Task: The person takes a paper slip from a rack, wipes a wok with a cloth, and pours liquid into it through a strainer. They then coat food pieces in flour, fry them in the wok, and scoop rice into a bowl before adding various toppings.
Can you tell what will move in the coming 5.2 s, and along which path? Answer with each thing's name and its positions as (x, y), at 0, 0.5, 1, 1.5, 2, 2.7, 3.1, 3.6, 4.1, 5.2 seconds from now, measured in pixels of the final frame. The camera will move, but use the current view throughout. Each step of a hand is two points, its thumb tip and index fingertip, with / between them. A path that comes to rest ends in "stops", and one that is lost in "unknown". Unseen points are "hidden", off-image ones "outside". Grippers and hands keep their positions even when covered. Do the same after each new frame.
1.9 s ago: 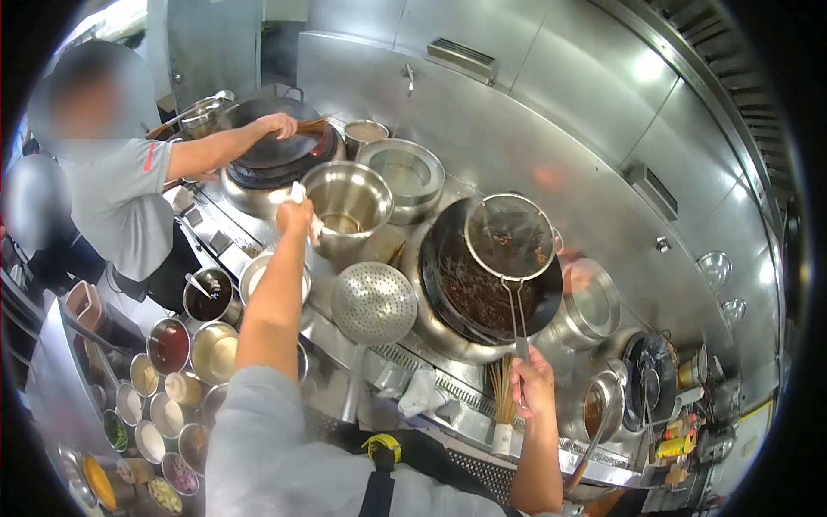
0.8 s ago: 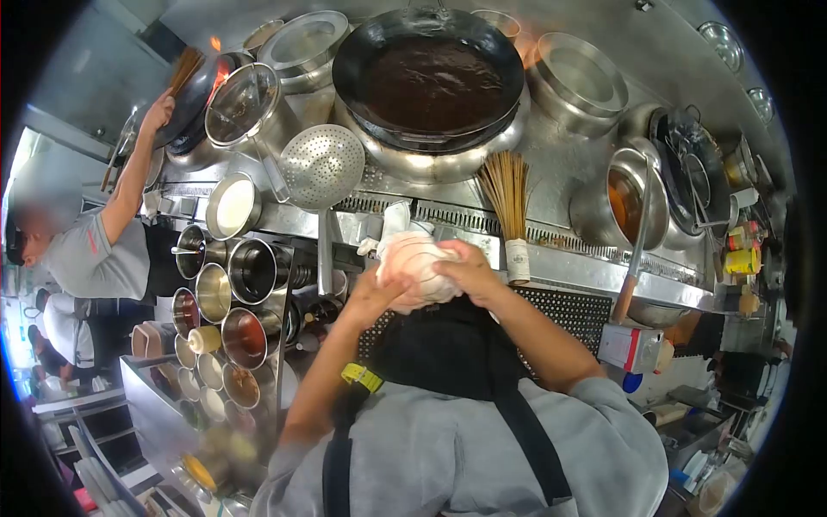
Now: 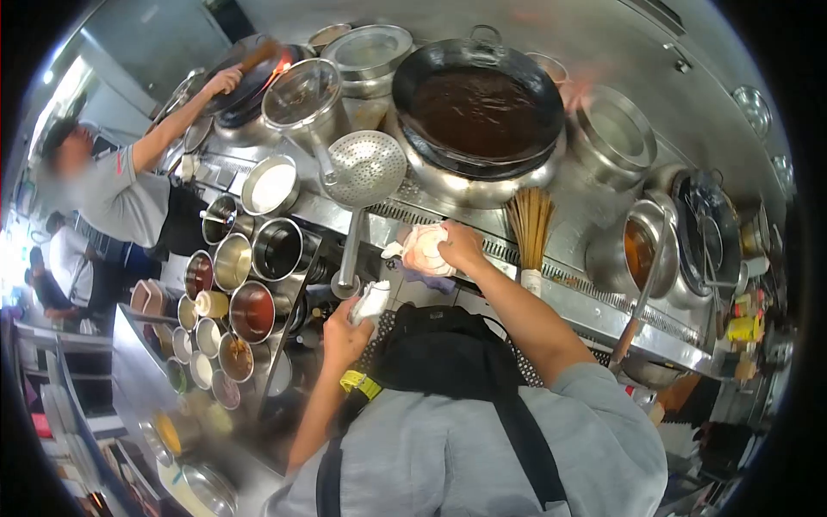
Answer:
small white cloth: (371, 301) (421, 231) hidden hidden hidden hidden hidden hidden hidden hidden
steel bowl of flour and food pieces: hidden hidden hidden hidden hidden outside outside (226, 453) (394, 331) (484, 205)
left hand: (369, 318)/(359, 296) (422, 268)/(422, 244) (482, 169)/(473, 167) (339, 163)/(321, 168) (296, 323)/(297, 305) (251, 483)/(253, 478) outside (243, 472)/(239, 463) (364, 355)/(368, 335) (456, 127)/(466, 118)
right hand: (443, 242)/(445, 226) (472, 263)/(480, 245) (504, 313)/(508, 301) (496, 306)/(496, 296) (367, 348)/(362, 336) (262, 402)/(261, 396) (269, 412)/(268, 407) (281, 414)/(280, 406) (578, 336)/(572, 326) (506, 237)/(506, 246)

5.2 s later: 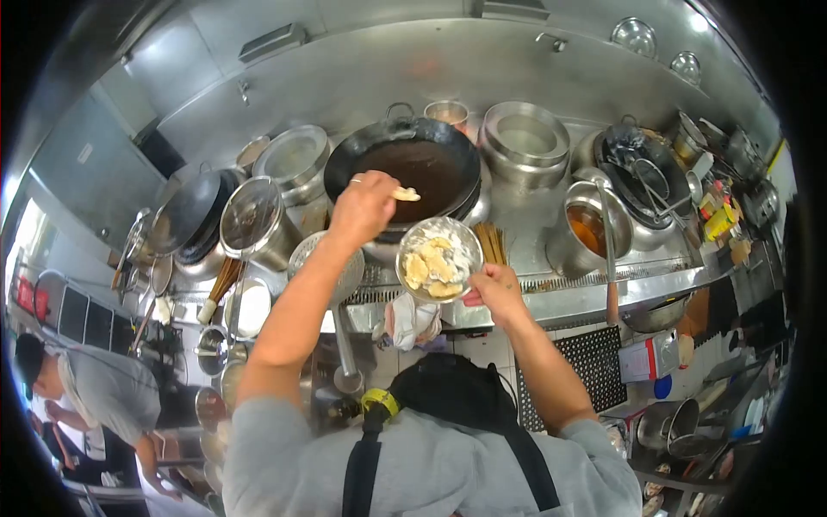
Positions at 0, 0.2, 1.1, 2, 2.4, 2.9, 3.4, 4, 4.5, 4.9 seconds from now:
steel bowl of flour and food pieces: (439, 260) (468, 262) (450, 291) (434, 299) (431, 299) (468, 275) (446, 277) (432, 254) (551, 304) (594, 329)
floured food piece: (406, 194) (392, 209) (435, 202) hidden hidden hidden hidden hidden hidden hidden
handful of floured food pieces: hidden hidden hidden hidden (434, 323) (473, 288) (450, 286) (408, 179) (436, 165) hidden
left hand: (393, 205)/(398, 195) (383, 207)/(386, 201) (415, 266)/(417, 252) (410, 295)/(412, 271) (412, 305)/(416, 276) (465, 304)/(477, 281) (436, 290)/(451, 275) (406, 183)/(409, 171) (432, 163)/(431, 156) (461, 76)/(466, 56)
right hand: (469, 277)/(472, 283) (498, 283)/(500, 291) (478, 300)/(476, 304) (465, 304)/(470, 312) (457, 302)/(458, 306) (483, 289)/(479, 290) (463, 290)/(462, 293) (461, 271)/(462, 275) (561, 329)/(557, 335) (592, 339)/(588, 345)

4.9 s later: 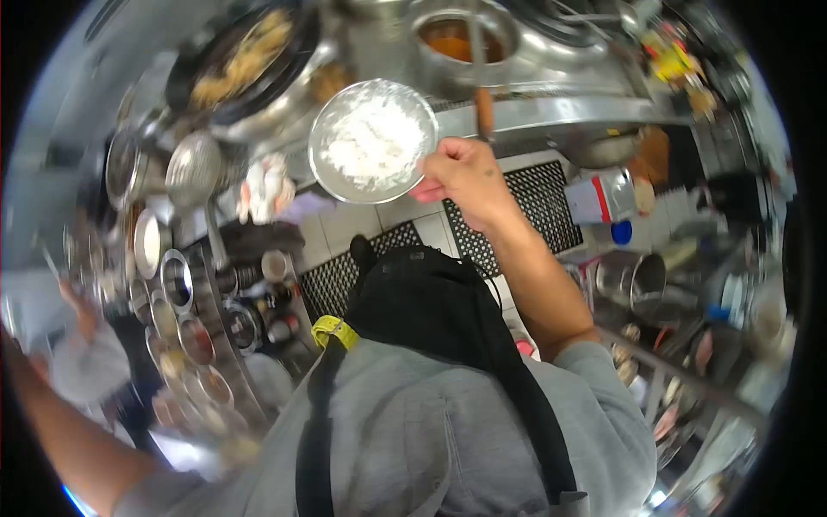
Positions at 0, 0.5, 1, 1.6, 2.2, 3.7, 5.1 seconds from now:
steel bowl of flour and food pieces: (373, 141) (263, 236) (257, 147) (322, 61) (364, 444) hidden (383, 506)
wooden-handled steel ladle: (479, 67) (479, 67) (479, 67) (479, 67) hidden outside (501, 54)
right hand: (422, 159)/(421, 170) (315, 220)/(320, 226) (309, 146)/(312, 153) (393, 85)/(405, 95) (366, 337)/(361, 322) outside (529, 102)/(520, 72)

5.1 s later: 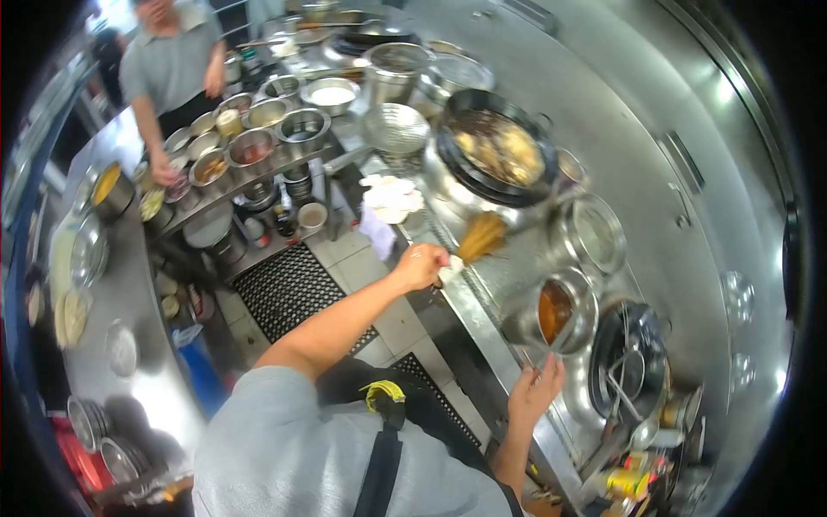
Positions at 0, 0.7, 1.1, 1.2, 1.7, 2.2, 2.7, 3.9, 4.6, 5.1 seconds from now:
left hand: (435, 267)/(441, 264) (200, 284)/(199, 280) (139, 365)/(145, 367) (134, 371)/(141, 373) (120, 363)/(121, 364) (135, 427)/(137, 427) (201, 451)/(202, 451) (183, 403)/(191, 399) (121, 395)/(124, 399) (121, 378)/(126, 381)
right hand: (531, 372)/(550, 355) (249, 269)/(241, 253) (189, 272)/(180, 263) (187, 269)/(177, 261) (197, 252)/(189, 245) (129, 325)/(123, 323) (87, 318)/(79, 317) (112, 261)/(126, 258) (169, 279)/(183, 282) (156, 299)/(168, 295)

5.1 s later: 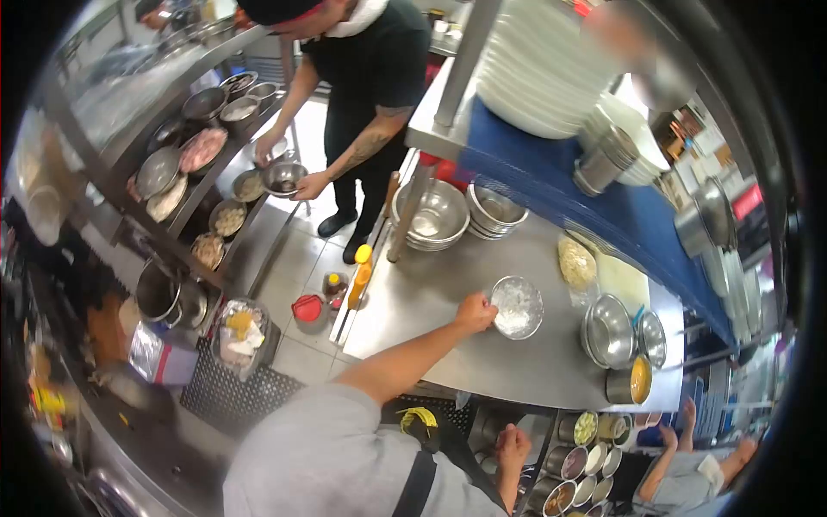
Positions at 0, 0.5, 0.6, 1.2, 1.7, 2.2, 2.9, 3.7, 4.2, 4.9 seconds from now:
steel bowl of flour and food pieces: (514, 308) (355, 354) (290, 333) (201, 116) hidden hidden hidden hidden hidden hidden
left hand: (493, 308)/(486, 310) (317, 358)/(319, 358) (260, 345)/(265, 347) (196, 134)/(202, 137) (215, 151)/(219, 150) (272, 230)/(282, 235) (420, 336)/(419, 332) (404, 305)/(403, 297) (424, 320)/(423, 311) (605, 296)/(599, 298)
right hand: (511, 424)/(502, 436) (492, 374)/(494, 375) (488, 373)/(491, 373) (485, 364)/(488, 368) (487, 364)/(490, 369) (490, 370)/(492, 367) (530, 401)/(538, 390) (588, 337)/(569, 332) (582, 345)/(566, 344) (565, 377)/(575, 376)

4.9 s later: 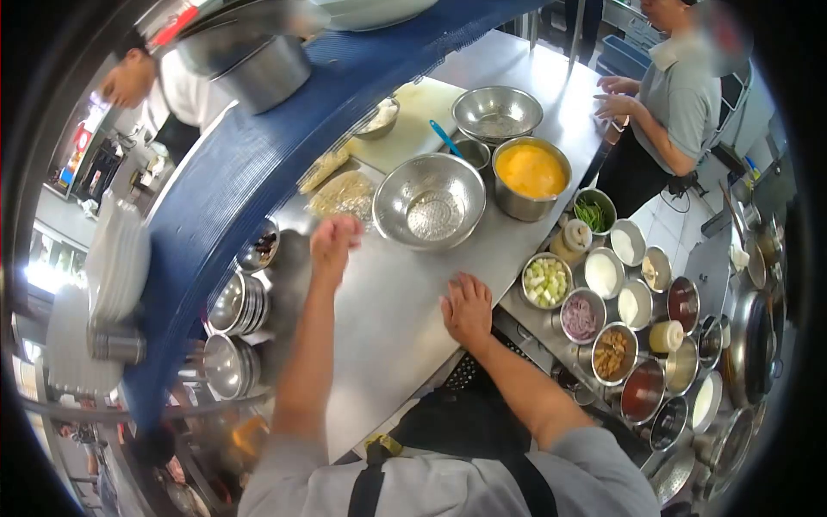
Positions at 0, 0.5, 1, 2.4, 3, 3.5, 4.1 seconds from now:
steel bowl of white rice: (376, 118) (351, 171) (320, 251) (328, 306) stops
left hand: (350, 221)/(355, 224) (356, 135)/(358, 136) (305, 281)/(305, 286) (455, 373)/(464, 352) (452, 366)/(455, 344) (446, 367)/(447, 347) (309, 338)/(313, 331)
right hand: (444, 300)/(453, 283) (443, 294)/(452, 275) (440, 301)/(446, 284) (524, 476)/(524, 478) outside (532, 445)/(532, 446) (660, 296)/(656, 286)

